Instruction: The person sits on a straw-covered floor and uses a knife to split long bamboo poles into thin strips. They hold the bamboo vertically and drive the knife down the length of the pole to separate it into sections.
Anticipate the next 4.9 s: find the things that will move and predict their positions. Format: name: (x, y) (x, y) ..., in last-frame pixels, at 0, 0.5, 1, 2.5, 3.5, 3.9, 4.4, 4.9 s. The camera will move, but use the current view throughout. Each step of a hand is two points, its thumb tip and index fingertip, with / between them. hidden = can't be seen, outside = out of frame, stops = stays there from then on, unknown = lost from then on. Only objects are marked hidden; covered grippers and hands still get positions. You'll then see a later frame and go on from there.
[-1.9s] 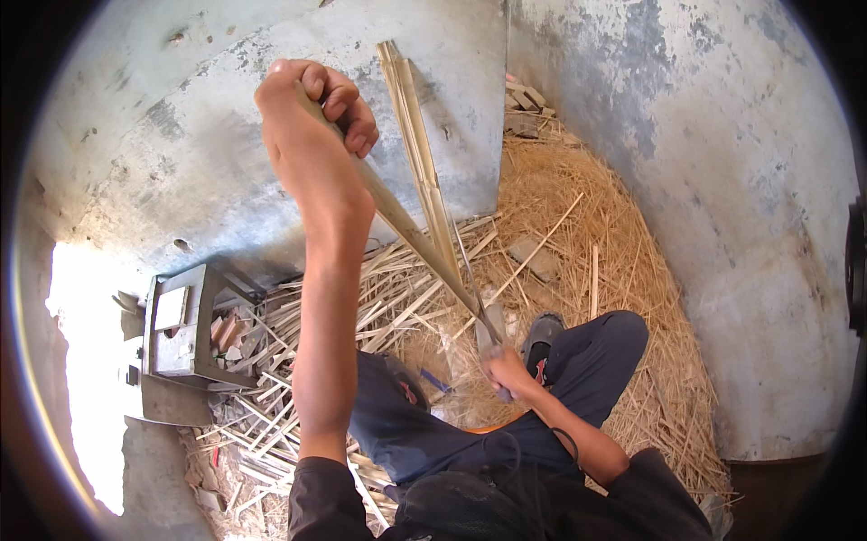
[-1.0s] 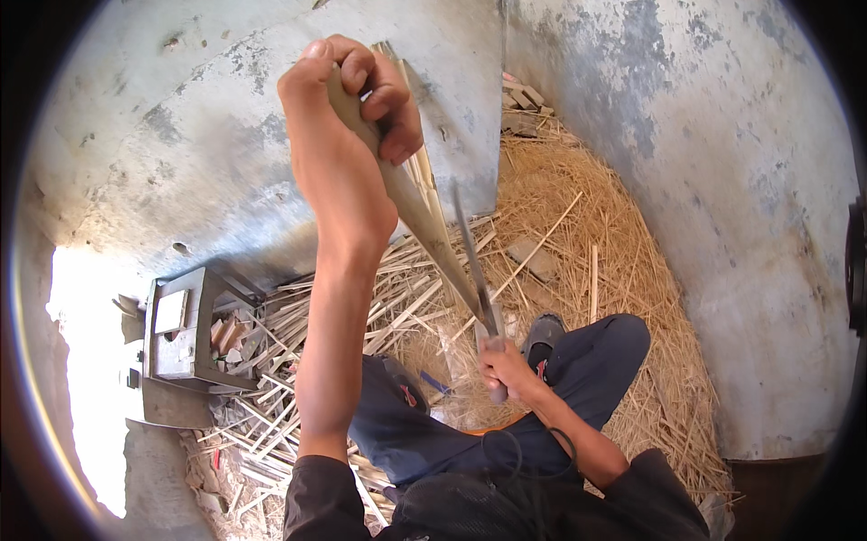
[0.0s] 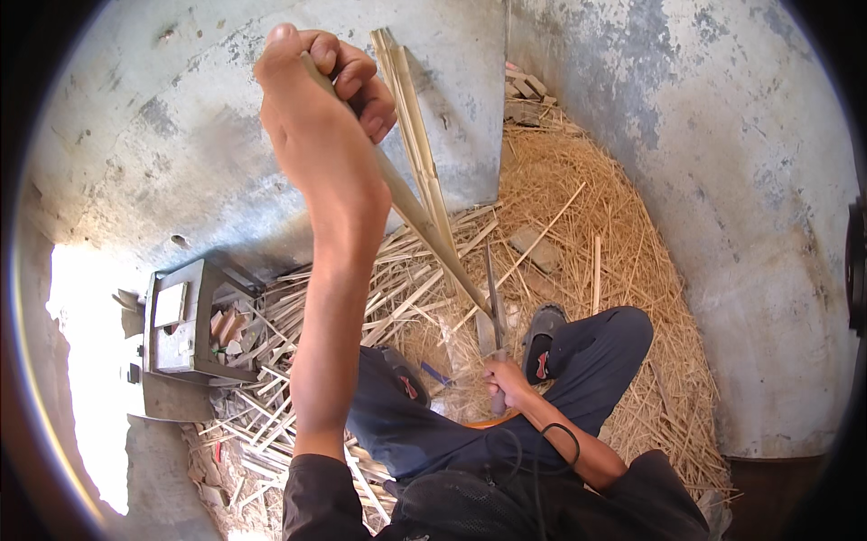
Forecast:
wide green bamboo slat: (413, 212) (416, 216) (415, 203) (445, 204) (438, 211) (435, 212) (432, 221) (444, 214)
long steel knife: (496, 318) (497, 322) (497, 320) (494, 289) (498, 317) (488, 304) (485, 308) (521, 263)
left hand: (287, 34)/(327, 67) (271, 32)/(326, 69) (304, 25)/(336, 67) outside/(392, 14) outside/(381, 32) (342, 6)/(366, 42) (333, 9)/(359, 49) (357, 3)/(385, 39)
right hand: (484, 367)/(489, 368) (484, 371)/(490, 369) (488, 363)/(494, 362) (518, 322)/(499, 351) (516, 338)/(505, 367) (521, 332)/(505, 360) (514, 333)/(502, 359) (528, 315)/(509, 344)

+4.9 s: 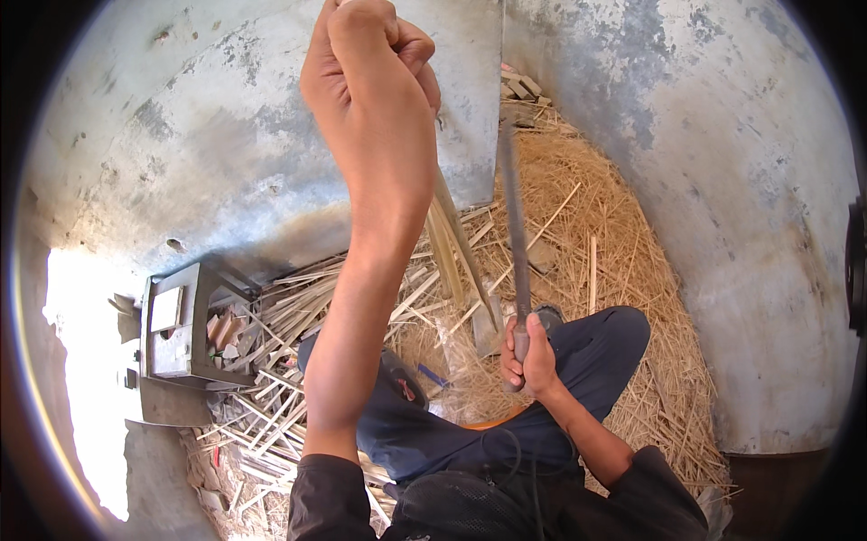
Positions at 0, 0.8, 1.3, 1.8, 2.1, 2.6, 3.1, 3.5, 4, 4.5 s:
wide green bamboo slat: (451, 216) (446, 208) (481, 233) (475, 240) (488, 245) (463, 227) (416, 247) (443, 286) (429, 296) (417, 290)
long steel knife: (520, 264) (497, 302) (522, 280) (504, 313) (499, 309) (491, 314) (497, 303) (476, 337) (471, 343) (472, 324)
left hand: (366, 3)/(393, 40) (356, 17)/(384, 56) outside/(463, 22) outside/(443, 21) outside/(462, 21) outside/(418, 35) (336, 80)/(357, 125) (334, 150)/(364, 189) (310, 154)/(353, 188) (300, 176)/(337, 207)
right hand: (528, 316)/(509, 345) (515, 332)/(507, 364) (539, 320)/(515, 351) (523, 341)/(511, 370) (526, 335)/(509, 366) (512, 338)/(501, 368) (491, 359)/(499, 368) (474, 380)/(483, 382) stops

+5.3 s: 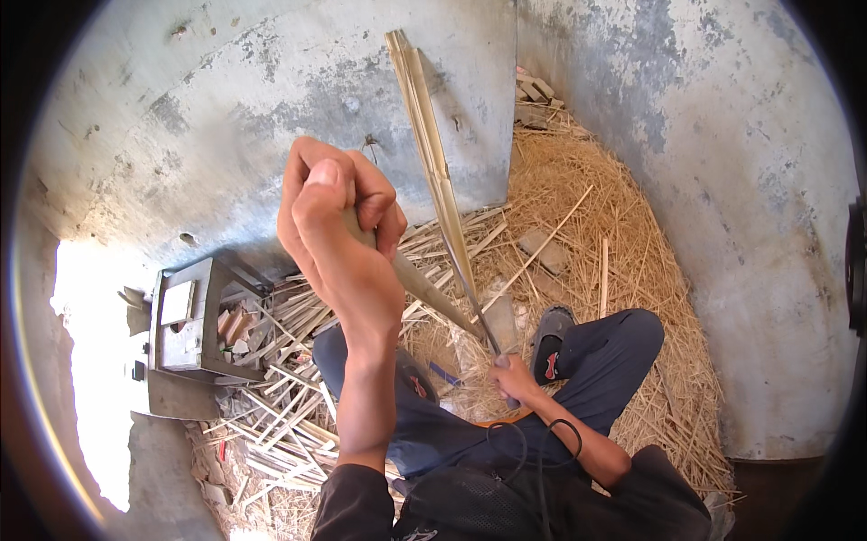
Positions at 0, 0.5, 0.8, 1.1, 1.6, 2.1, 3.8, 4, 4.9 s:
wide green bamboo slat: (417, 284) (425, 272) (428, 270) (407, 266) (436, 270) (436, 262) (396, 271) (384, 284) (435, 301)
long steel knife: (481, 318) (480, 317) (477, 329) (477, 320) (471, 308) (458, 302) (472, 350) (478, 326) (601, 224)
left hand: (318, 167)/(349, 200) (333, 156)/(348, 195) (337, 147)/(352, 186) (304, 154)/(327, 189) (312, 135)/(351, 164) (320, 141)/(348, 168) (265, 169)/(291, 195) (232, 205)/(263, 230) (143, 439)/(153, 445)
right hand: (491, 375)/(497, 377) (479, 366)/(485, 365) (480, 370)/(486, 370) (482, 370)/(489, 372) (466, 369)/(473, 370) (463, 371)/(468, 374) (467, 380)/(471, 382) (472, 368)/(477, 375) (575, 224)/(554, 223)

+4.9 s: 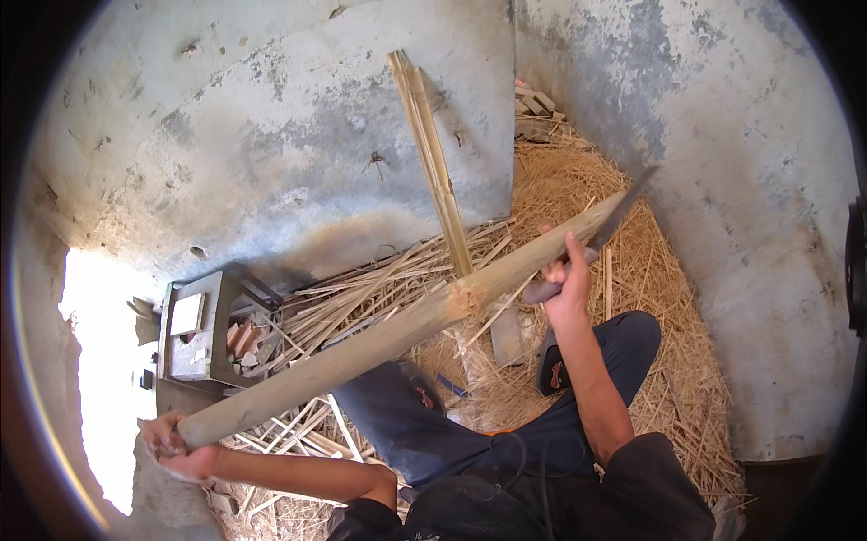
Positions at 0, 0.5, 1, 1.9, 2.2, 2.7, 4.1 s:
wide green bamboo slat: (440, 308) (546, 197) (609, 127) (516, 164) (525, 189) (514, 202) (492, 211)
long steel knife: (603, 233) (709, 160) (659, 76) (536, 78) (633, 99) (570, 269) (489, 252)
left hand: (153, 438)/(162, 444) (258, 303)/(254, 296) (429, 213)/(414, 179) (526, 75)/(517, 59) (544, 110)/(529, 88) (521, 77)/(509, 35) (428, 57)/(445, 98)
right hand: (577, 233)/(557, 233) (701, 131)/(683, 123) (604, 135)/(628, 131) (520, 203)/(543, 193) (583, 193)/(594, 203) (545, 327)/(550, 338) (492, 340)/(498, 346)

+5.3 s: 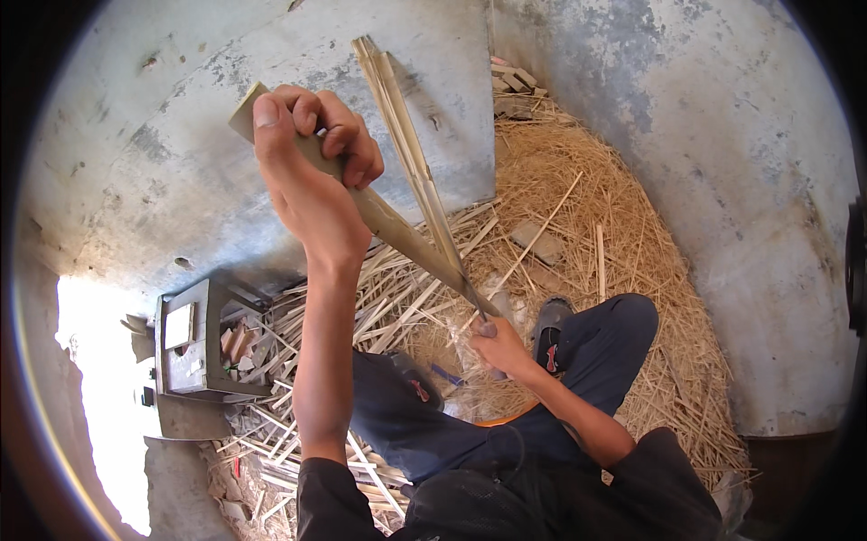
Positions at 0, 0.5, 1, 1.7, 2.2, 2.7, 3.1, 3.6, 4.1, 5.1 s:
wide green bamboo slat: (393, 230) (413, 226) (427, 229) (437, 240) (460, 244) (466, 248) (454, 238) (426, 229) (462, 231) (431, 235)
long steel knife: (465, 281) (470, 262) (481, 268) (494, 302) (501, 300) (506, 305) (487, 289) (510, 254) (506, 302) (511, 229)
left hand: (258, 95)/(308, 127) (281, 87)/(335, 126) (286, 89)/(347, 133) (309, 74)/(367, 138) (368, 66)/(407, 146) (365, 72)/(401, 152) (342, 69)/(385, 141) (302, 81)/(337, 117) (375, 59)/(407, 123) (310, 78)/(352, 141)
right hand: (474, 341)/(479, 345) (483, 339)/(491, 337) (481, 342)/(485, 340) (500, 352)/(505, 354) (503, 353)/(509, 352) (501, 357)/(508, 355) (495, 351)/(503, 349) (499, 323)/(510, 330) (500, 360)/(509, 358) (495, 347)/(505, 341)

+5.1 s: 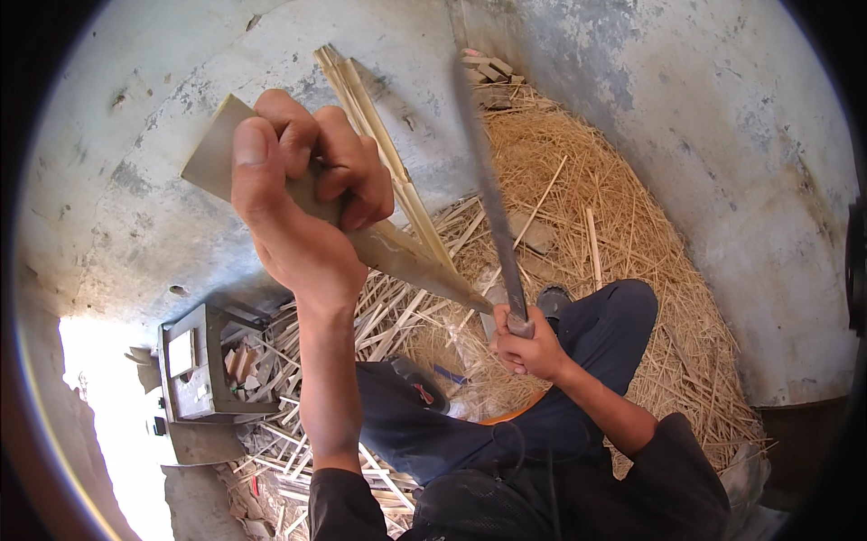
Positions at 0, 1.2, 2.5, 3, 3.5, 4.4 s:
wide green bamboo slat: (390, 252) (426, 283) (308, 322) (306, 393) (305, 389) (302, 380)
long steel knife: (499, 223) (530, 257) (452, 329) (410, 305) (497, 264) (501, 303)
left hand: (242, 108)/(302, 161) (388, 63)/(416, 133) (165, 270)/(191, 292) unknown
right hand: (492, 345)/(501, 338) (500, 352)/(507, 352) (474, 370)/(480, 370) (464, 346)/(461, 332) (506, 312)/(510, 314) (510, 336)/(520, 330)

